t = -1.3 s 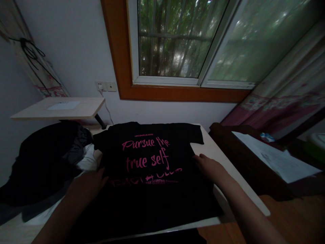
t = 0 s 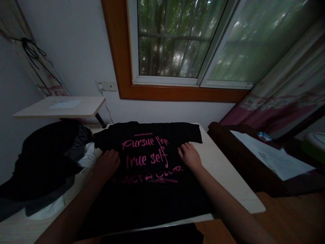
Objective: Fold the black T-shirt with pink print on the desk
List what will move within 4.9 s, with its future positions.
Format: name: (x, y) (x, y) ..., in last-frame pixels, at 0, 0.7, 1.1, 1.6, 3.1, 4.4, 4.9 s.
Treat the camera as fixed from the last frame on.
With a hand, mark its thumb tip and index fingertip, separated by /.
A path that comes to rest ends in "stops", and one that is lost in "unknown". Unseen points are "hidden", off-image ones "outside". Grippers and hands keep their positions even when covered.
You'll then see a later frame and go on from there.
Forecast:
left hand: (118, 157)/(118, 158) (115, 159)/(118, 158) (113, 172)/(114, 176) (113, 154)/(117, 152) (135, 146)/(134, 139) (136, 145)/(137, 139) (149, 148)/(151, 140)
right hand: (178, 149)/(179, 150) (178, 152)/(177, 153) (184, 162)/(182, 164) (185, 148)/(183, 149) (202, 130)/(205, 128) (186, 157)/(184, 150) (187, 154)/(180, 148)

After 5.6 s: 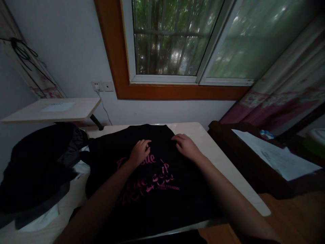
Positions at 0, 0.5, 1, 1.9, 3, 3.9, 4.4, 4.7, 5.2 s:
left hand: (148, 148)/(152, 143) (149, 148)/(151, 142) (151, 149)/(153, 144) (143, 148)/(142, 138) (127, 138)/(124, 132) (135, 142)/(135, 135) (131, 144)/(131, 136) (129, 144)/(128, 137) (123, 145)/(122, 138)
right hand: (178, 144)/(170, 140) (169, 134)/(168, 131) (167, 133)/(168, 127) (166, 139)/(167, 134) (176, 136)/(178, 133) (186, 137)/(187, 136) (166, 136)/(167, 129) (170, 136)/(172, 130) (179, 138)/(180, 133)

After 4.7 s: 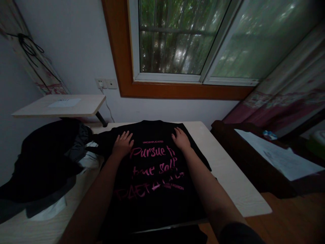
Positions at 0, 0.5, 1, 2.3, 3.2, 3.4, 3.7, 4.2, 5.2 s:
left hand: (133, 141)/(132, 134) (127, 141)/(126, 135) (129, 142)/(127, 134) (114, 137)/(116, 134) (105, 134)/(102, 125) (120, 137)/(120, 126) (142, 161)/(151, 153) (110, 151)/(113, 145) unknown
right hand: (173, 134)/(175, 129) (183, 136)/(184, 131) (180, 135)/(181, 128) (176, 137)/(176, 132) (176, 137)/(176, 132) (176, 137)/(176, 132) (176, 137)/(176, 132) (177, 137)/(176, 133) (146, 148)/(144, 141)

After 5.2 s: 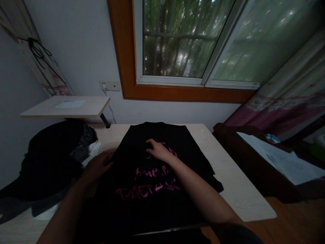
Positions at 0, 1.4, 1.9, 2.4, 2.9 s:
right hand: (149, 150)/(147, 143) (137, 134)/(135, 133) (130, 133)/(126, 126) (137, 140)/(134, 135) (172, 137)/(168, 134)

